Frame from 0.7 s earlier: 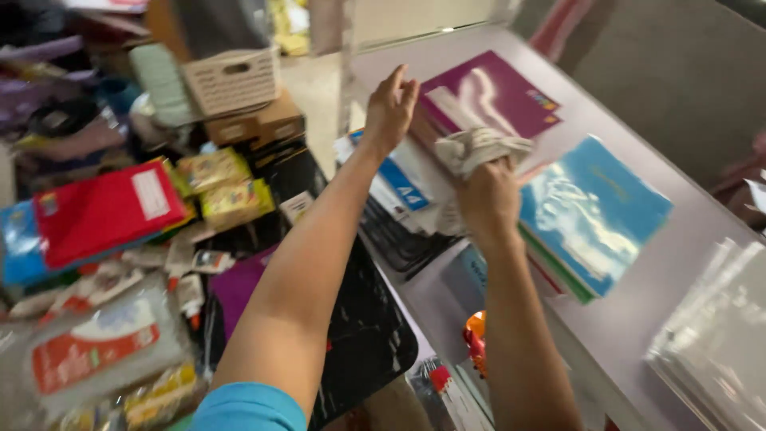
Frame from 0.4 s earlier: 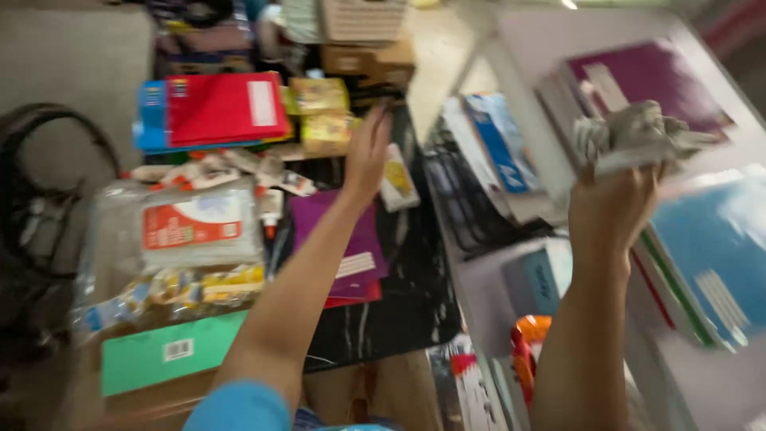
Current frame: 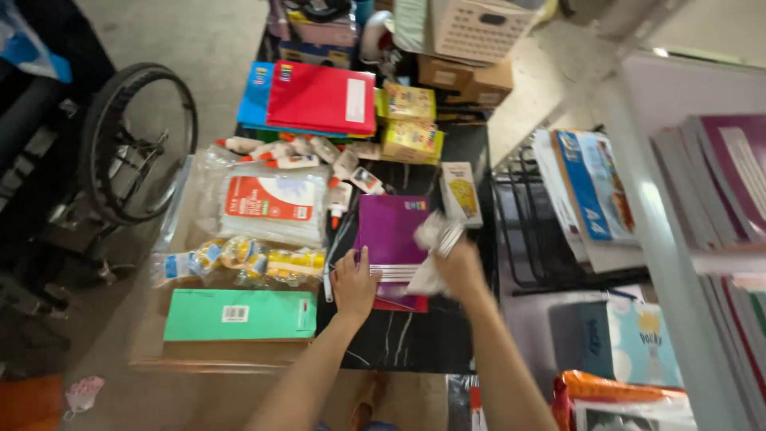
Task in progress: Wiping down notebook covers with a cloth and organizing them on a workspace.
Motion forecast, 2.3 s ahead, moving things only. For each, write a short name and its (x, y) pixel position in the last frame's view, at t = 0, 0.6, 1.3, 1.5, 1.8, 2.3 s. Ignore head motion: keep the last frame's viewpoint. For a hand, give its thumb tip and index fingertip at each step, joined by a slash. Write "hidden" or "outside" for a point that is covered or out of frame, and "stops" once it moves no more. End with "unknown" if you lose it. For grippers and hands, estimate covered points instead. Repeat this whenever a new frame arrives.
white striped cloth: (436, 243) (379, 237) (378, 237) (376, 206) (388, 247) (394, 241)
left hand: (380, 275)/(364, 249) (359, 272)/(361, 257) stops
right hand: (436, 253)/(438, 245) (364, 258)/(367, 237) (365, 258)/(367, 230) (362, 227)/(384, 198) (370, 261)/(380, 236) (373, 254)/(384, 234)

